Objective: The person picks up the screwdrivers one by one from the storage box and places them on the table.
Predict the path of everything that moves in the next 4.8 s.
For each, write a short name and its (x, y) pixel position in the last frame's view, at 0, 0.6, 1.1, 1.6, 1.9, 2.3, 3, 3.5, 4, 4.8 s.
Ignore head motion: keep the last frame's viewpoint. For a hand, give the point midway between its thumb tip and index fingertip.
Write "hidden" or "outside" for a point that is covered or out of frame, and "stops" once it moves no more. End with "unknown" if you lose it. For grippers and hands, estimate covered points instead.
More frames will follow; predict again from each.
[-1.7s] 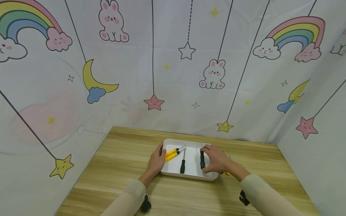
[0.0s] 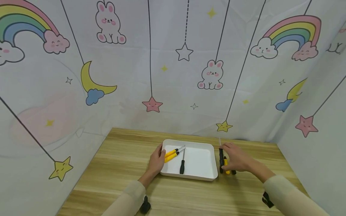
large black screwdriver: (221, 154) (226, 154) (231, 156) (236, 158) (236, 160) (236, 163) stops
right hand: (216, 156) (221, 156) (226, 158) (231, 160) (232, 162) (232, 165) (232, 166) (232, 166) (231, 160) (221, 154)

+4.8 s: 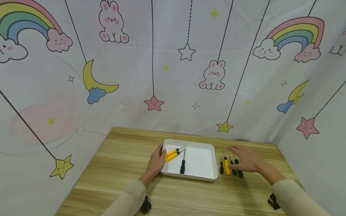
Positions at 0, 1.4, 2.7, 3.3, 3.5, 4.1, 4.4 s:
right hand: (222, 155) (208, 150) stops

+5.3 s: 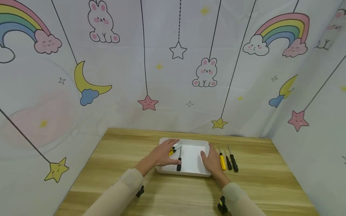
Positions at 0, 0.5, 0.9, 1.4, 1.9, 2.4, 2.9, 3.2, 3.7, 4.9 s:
slim black screwdriver: (180, 160) (180, 160) (180, 160) (179, 161) (180, 160) (180, 161) (180, 161) (179, 157) (175, 154) (161, 145)
left hand: (178, 150) (177, 155) (178, 159) (178, 162) (178, 164) (178, 164) (178, 164) (177, 161) (174, 156) (161, 149)

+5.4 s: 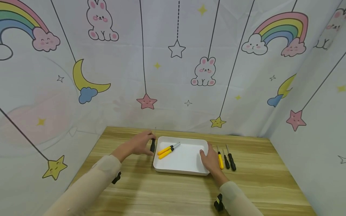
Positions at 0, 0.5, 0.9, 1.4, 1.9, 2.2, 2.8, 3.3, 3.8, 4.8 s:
slim black screwdriver: (153, 143) (151, 146) (150, 150) (150, 153) (151, 153) (151, 153) (152, 156) stops
left hand: (153, 146) (150, 148) (149, 152) (149, 155) (149, 155) (149, 155) (150, 151) (154, 144) (159, 146) (166, 150)

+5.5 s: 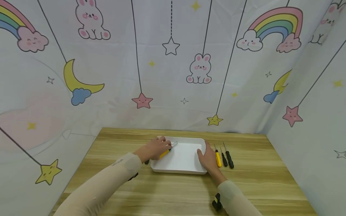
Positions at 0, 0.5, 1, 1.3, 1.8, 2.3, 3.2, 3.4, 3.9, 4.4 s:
yellow-handled screwdriver: (165, 152) (165, 152) (171, 149) (171, 148) (168, 154) (168, 154) (169, 150) (167, 148) (163, 145) (159, 143)
left hand: (163, 150) (164, 150) (164, 151) (164, 152) (164, 158) (165, 158) (168, 150) (167, 148) (163, 146) (159, 145)

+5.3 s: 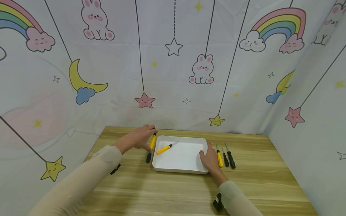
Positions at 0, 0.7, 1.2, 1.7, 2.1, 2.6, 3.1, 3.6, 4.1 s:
yellow-handled screwdriver: (154, 140) (146, 141) (145, 145) (145, 149) stops
left hand: (153, 142) (146, 143) (145, 147) (144, 152) (144, 154) (145, 154) (145, 154) (145, 153) (145, 149)

